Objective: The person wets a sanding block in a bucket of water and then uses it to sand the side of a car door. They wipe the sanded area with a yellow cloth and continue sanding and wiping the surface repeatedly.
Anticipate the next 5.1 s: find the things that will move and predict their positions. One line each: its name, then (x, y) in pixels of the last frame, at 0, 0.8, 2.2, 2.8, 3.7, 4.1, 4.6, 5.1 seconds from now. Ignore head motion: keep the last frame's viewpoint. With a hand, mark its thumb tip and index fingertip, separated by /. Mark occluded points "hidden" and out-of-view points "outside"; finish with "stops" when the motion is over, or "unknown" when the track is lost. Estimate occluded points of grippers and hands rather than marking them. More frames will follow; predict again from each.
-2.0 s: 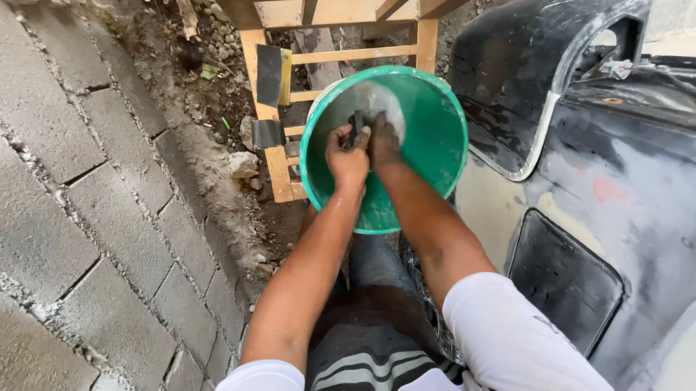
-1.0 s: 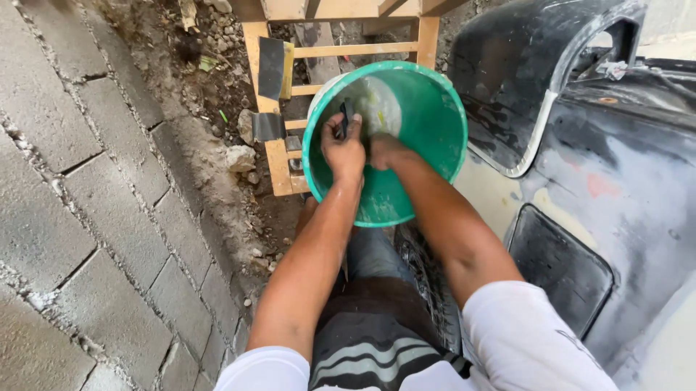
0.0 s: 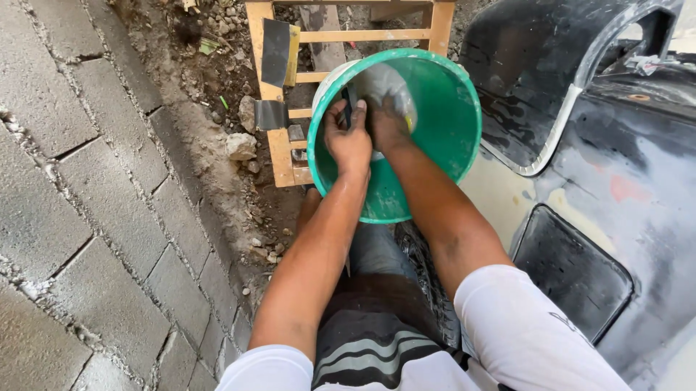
dark sanding block: (348, 108) (348, 105) (348, 108) (363, 115) (347, 119) (384, 115) (364, 110) (361, 112)
yellow and grey cloth: (405, 117) (382, 90) (371, 113) (383, 132) (387, 154) (399, 97) (398, 84) (392, 136)
left hand: (361, 104)/(347, 102) (362, 99)/(347, 97) (359, 104)/(345, 102) (377, 107)/(369, 104) (358, 111)/(349, 111) (399, 109)/(391, 104) (376, 105)/(366, 103) (374, 108)/(362, 104)
right hand: (361, 119)/(365, 103) (409, 127)/(413, 103) (378, 134)/(383, 129) (396, 103)/(399, 97) (414, 196)/(414, 191) (412, 83)/(395, 80) (394, 107)/(399, 84) (399, 157)/(396, 146)

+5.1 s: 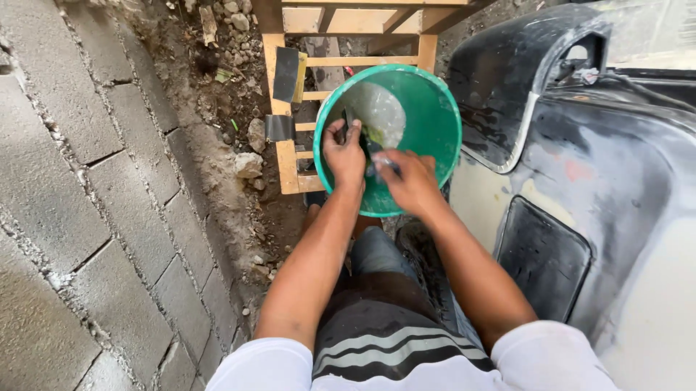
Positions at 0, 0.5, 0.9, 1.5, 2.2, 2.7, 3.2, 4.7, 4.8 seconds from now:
dark sanding block: (344, 127) (347, 138) (337, 131) (364, 139) (439, 132) (493, 205) outside outside outside
yellow and grey cloth: (373, 150) (370, 135) (371, 130) (376, 128) (460, 124) (528, 207) outside outside outside
left hand: (356, 124)/(345, 120) (356, 127)/(349, 128) (345, 126)/(338, 124) (379, 132)/(372, 128) (455, 137)/(445, 122) (509, 219)/(507, 204) outside outside outside
right hand: (381, 169)/(378, 159) (371, 106)/(372, 101) (374, 130)/(373, 119) (397, 109)/(380, 104) (479, 111)/(469, 102) (535, 199)/(542, 192) outside outside outside

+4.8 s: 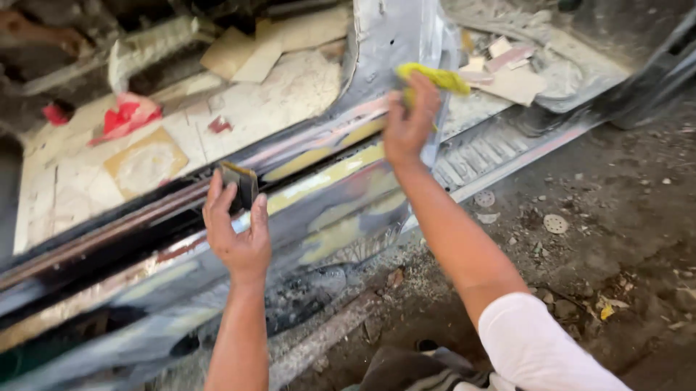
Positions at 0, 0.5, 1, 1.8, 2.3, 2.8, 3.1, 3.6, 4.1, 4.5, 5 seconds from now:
dark sanding block: (239, 188) (229, 169) (359, 138) (276, 174) (289, 162) (290, 162) (365, 131) (278, 181) (228, 201) (344, 150) (380, 132)
yellow and grey cloth: (430, 81) (290, 152) (386, 150) (389, 148) (389, 151) (373, 163) (378, 178) (365, 166) (363, 168) (359, 171) (401, 158)
left hand: (262, 201)/(233, 190) (241, 178)/(212, 166) (355, 163)/(358, 139) (279, 193)/(282, 172) (282, 188)/(286, 158) (287, 188)/(289, 158) (366, 158)/(366, 135) (285, 191)/(282, 186) (231, 215)/(229, 204) (337, 177)/(341, 165) (373, 161)/(375, 147)
right hand: (395, 97)/(412, 82) (298, 193)/(275, 189) (388, 171)/(390, 157) (387, 172)/(391, 161) (386, 173)/(390, 161) (371, 182)/(375, 170) (365, 188)/(368, 175) stops

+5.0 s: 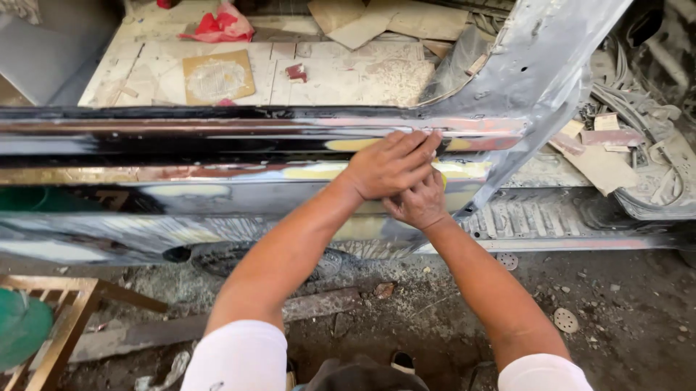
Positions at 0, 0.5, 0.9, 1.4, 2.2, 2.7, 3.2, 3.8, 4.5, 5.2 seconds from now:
dark sanding block: (428, 146) (393, 142) (414, 146) (512, 140) (395, 148) (458, 137) (505, 138) (485, 148) (483, 152) (429, 141)
yellow and grey cloth: (438, 179) (396, 171) (399, 177) (419, 175) (450, 171) (446, 173) (454, 198) hidden hidden (448, 172)
left hand: (408, 171)/(416, 158) (378, 163)/(384, 154) (394, 167)/(413, 152) (487, 166)/(502, 147) (382, 161)/(393, 151) (437, 162)/(456, 139) (484, 163)/(499, 137) (465, 172)/(469, 162) (453, 172)/(464, 158) (417, 165)/(426, 146)
right hand: (385, 193)/(394, 178) (385, 190)/(393, 175) (398, 194)/(401, 177) (434, 197)/(439, 178) (441, 190)/(448, 181) (437, 192)/(448, 182) (438, 192)/(448, 181) (438, 194)/(450, 183) (437, 193)/(447, 176) (433, 190)/(444, 179)

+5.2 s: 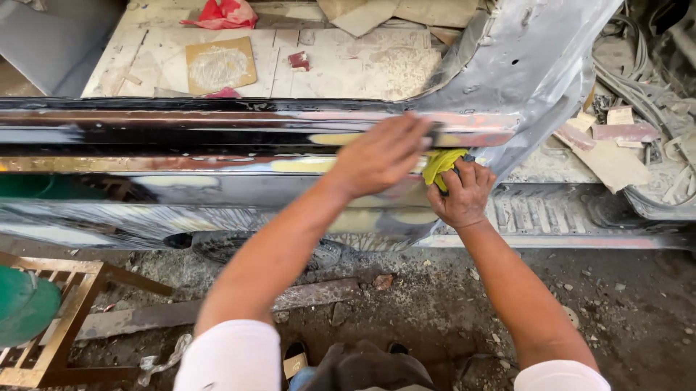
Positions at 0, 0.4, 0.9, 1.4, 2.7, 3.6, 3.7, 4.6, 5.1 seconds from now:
dark sanding block: (424, 134) (230, 122) (236, 119) (474, 125) (399, 160) (474, 160) (465, 165) (336, 168) (325, 181)
yellow and grey cloth: (446, 166) (435, 124) (285, 108) (475, 152) (477, 163) (473, 184) (477, 184) (473, 187) (474, 190)
left hand: (411, 158)/(421, 139) (248, 144)/(237, 126) (243, 134)/(230, 119) (462, 151)/(472, 129) (393, 181)/(401, 161) (467, 178)/(478, 158) (448, 182)/(462, 162) (331, 184)/(336, 168) (316, 192)/(321, 184)
right hand: (430, 184)/(442, 172) (416, 147)/(429, 138) (310, 126)/(314, 120) (456, 178)/(463, 169) (483, 157)/(489, 153) (490, 162)/(489, 162) (493, 164)/(492, 165) (496, 166)/(495, 168) (495, 167)/(495, 170)

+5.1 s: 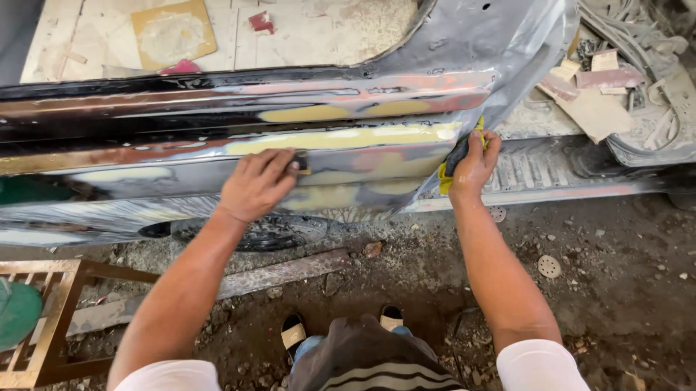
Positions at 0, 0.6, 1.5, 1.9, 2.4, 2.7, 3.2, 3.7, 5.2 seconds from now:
dark sanding block: (294, 164) (377, 152) (394, 153) (361, 164) (423, 170) (366, 174) (299, 177) (392, 154) (298, 165)
yellow and grey cloth: (458, 159) (467, 156) (461, 178) (469, 185) (478, 197) (468, 197) (455, 188) (459, 189) (431, 185)
left hand: (286, 176)/(290, 168) (362, 168)/(374, 161) (374, 167)/(389, 156) (346, 173)/(355, 165) (405, 175)/(424, 164) (352, 184)/(365, 174) (289, 185)/(306, 177) (372, 162)/(393, 152) (295, 177)/(304, 169)
right hand: (478, 133)/(479, 135) (483, 132)/(481, 135) (476, 159)/(474, 159) (482, 164)/(480, 163) (493, 176)/(492, 176) (483, 180)/(482, 181) (473, 171)/(473, 173) (475, 169)/(475, 168) (453, 161)/(453, 161)

